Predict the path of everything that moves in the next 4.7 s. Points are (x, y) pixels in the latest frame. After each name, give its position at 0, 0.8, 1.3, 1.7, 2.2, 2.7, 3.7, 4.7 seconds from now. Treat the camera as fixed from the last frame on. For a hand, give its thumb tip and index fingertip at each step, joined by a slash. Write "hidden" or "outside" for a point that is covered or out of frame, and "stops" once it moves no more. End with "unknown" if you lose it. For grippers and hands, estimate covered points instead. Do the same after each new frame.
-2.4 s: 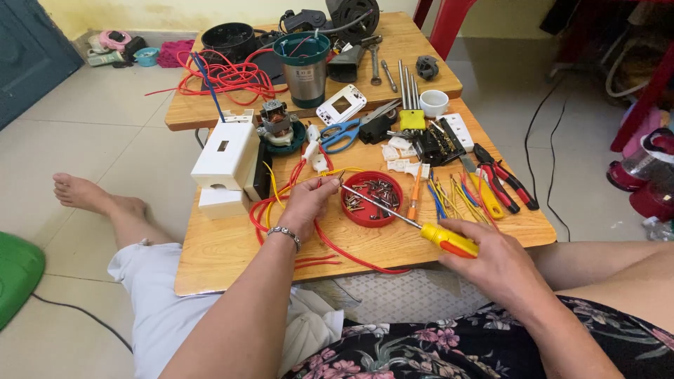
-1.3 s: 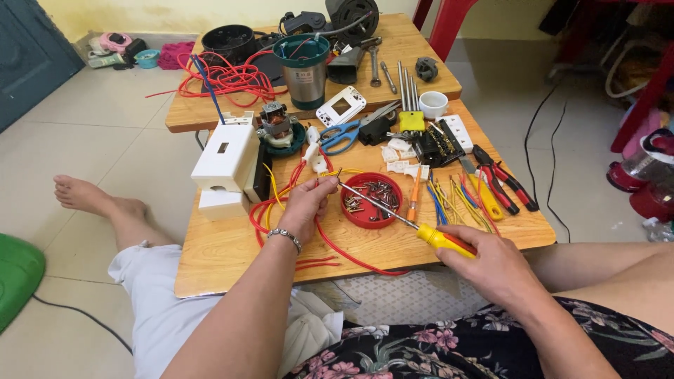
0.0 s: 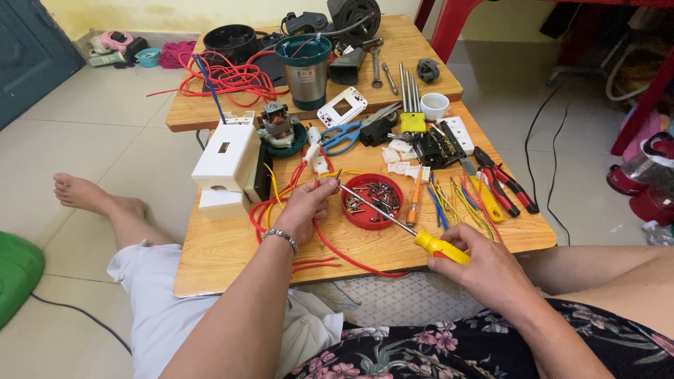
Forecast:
right hand: (429, 263)/(444, 247) (434, 249)/(435, 254) (429, 263)/(438, 248) (430, 267)/(443, 247) (429, 272)/(436, 246) (431, 255)/(433, 255) (425, 267)/(431, 258) (432, 253)/(427, 269)

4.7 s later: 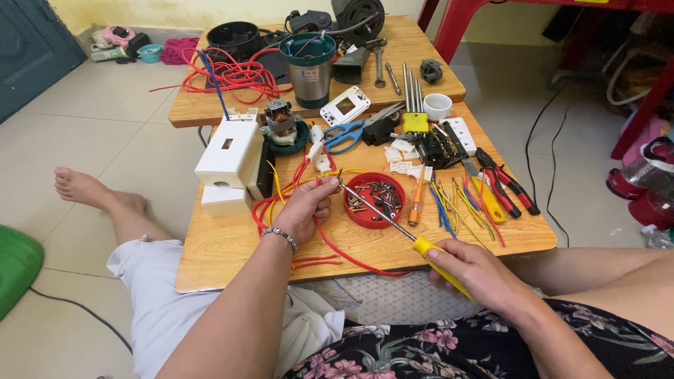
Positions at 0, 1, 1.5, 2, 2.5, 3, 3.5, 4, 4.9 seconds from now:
yellow and red screwdriver: (421, 244) (421, 248) (422, 248) (420, 251) (420, 253) (417, 254) (410, 253) (408, 252) (434, 229)
small metal plug prong: (340, 177) (341, 177) (342, 178) (341, 178) (342, 179) (341, 179) (337, 175) (336, 175) (354, 188)
left hand: (334, 180)/(335, 183) (335, 180)/(338, 180) (336, 180)/(338, 181) (335, 180)/(339, 181) (335, 182)/(338, 182) (334, 181)/(338, 183) (331, 177)/(334, 183) (330, 176)/(334, 182) (352, 192)/(348, 185)
right hand: (433, 253)/(427, 269) (424, 268)/(426, 253) (431, 257)/(428, 257) (423, 266)/(423, 262) (421, 271)/(424, 259) (419, 267)/(419, 262) (423, 250)/(406, 266) (422, 250)/(400, 267) (436, 229)/(435, 241)

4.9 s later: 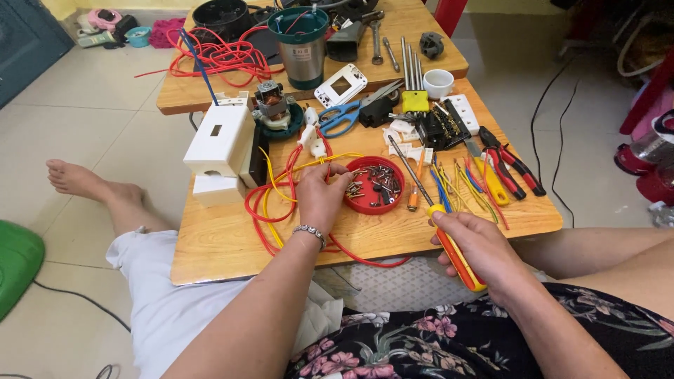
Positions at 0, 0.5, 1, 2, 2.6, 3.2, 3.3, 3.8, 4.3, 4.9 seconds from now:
yellow and red screwdriver: (436, 214) (438, 210) (428, 214) (448, 199) (425, 220) (513, 173) (495, 175) (435, 211) (424, 219) (424, 218)
loose red twin wire: (348, 253) (344, 240) (377, 209) (399, 190) (344, 171) (366, 235) (356, 231) (327, 247) stops
left hand: (351, 177)/(347, 170) (303, 147)/(331, 153) (300, 143)/(318, 142) (394, 154)/(385, 135) (291, 89)/(292, 81) (356, 153)/(364, 148) (342, 151)/(349, 144) (322, 171)/(328, 159) (303, 180)/(312, 171) (315, 158)/(300, 138)
right hand: (438, 214)/(437, 227) (422, 228)/(429, 226) (408, 237)/(409, 235) (427, 222)/(426, 212) (410, 253)/(413, 226) (482, 199)/(487, 179) (463, 199)/(467, 183) (416, 242)/(414, 227) (415, 251)/(412, 247) (411, 243)/(410, 238)

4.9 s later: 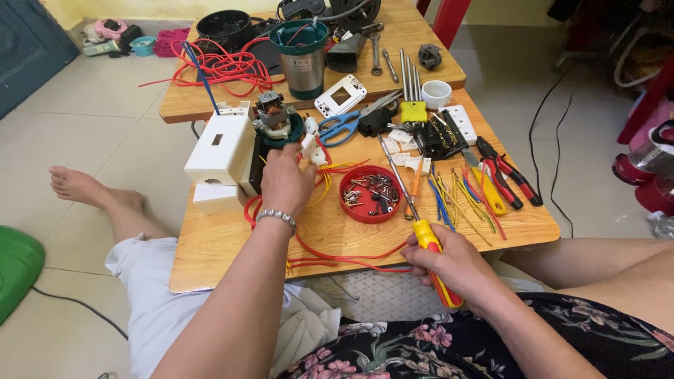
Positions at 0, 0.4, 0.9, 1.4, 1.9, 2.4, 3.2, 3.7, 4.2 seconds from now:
loose red twin wire: (321, 256) (325, 255) (319, 256) (322, 271) stops
white two-pin plug with yellow wire: (307, 144) (308, 142) (332, 145) (352, 176) (346, 168) (343, 169) (345, 171) (344, 170) (335, 166)
left hand: (312, 168)/(298, 148) (311, 162)/(299, 144) (327, 154)/(325, 139) (348, 184)/(348, 173) (340, 175)/(339, 171) (333, 174)/(338, 172) (335, 173)/(339, 172) (333, 172)/(341, 171) (325, 171)/(331, 168)

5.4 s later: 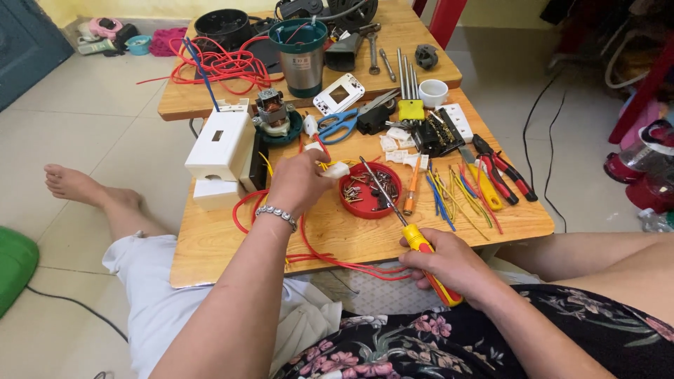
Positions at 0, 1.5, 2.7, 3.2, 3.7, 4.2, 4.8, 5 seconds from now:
yellow and red screwdriver: (411, 233) (408, 231) (396, 226) (401, 224) (408, 230) (417, 232) (413, 225) (410, 226)
white two-pin plug with yellow wire: (337, 171) (325, 161) (332, 150) (340, 147) (349, 152) (350, 160) stops
round red dish of screws: (370, 189) (355, 172) stops
left hand: (333, 187)/(326, 166) (328, 174)/(321, 165) (330, 157)/(333, 154) (337, 158)/(335, 146) (345, 162)/(344, 154) (345, 168)/(347, 164) (344, 172)/(340, 167) (344, 172)/(341, 166)
right hand: (401, 261)/(404, 248) (401, 258)/(400, 248) (398, 251)/(397, 223) (416, 230)/(391, 226) (418, 234)/(396, 233) (416, 248)/(423, 223) (435, 219)/(412, 222) (436, 229)/(412, 240)

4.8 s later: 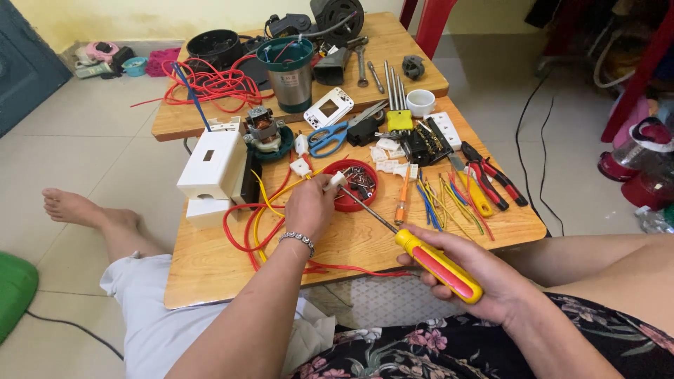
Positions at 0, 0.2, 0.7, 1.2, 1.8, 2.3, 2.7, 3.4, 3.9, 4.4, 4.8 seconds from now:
right hand: (425, 232)/(404, 235) (427, 241)/(405, 253) (422, 256)/(409, 243) (419, 254)/(405, 257) (411, 257)/(407, 242) (415, 260)/(408, 228) (414, 259)/(409, 238) (422, 244)/(410, 253) (421, 247)/(409, 258) (418, 254)/(408, 250) (421, 246)/(409, 251)

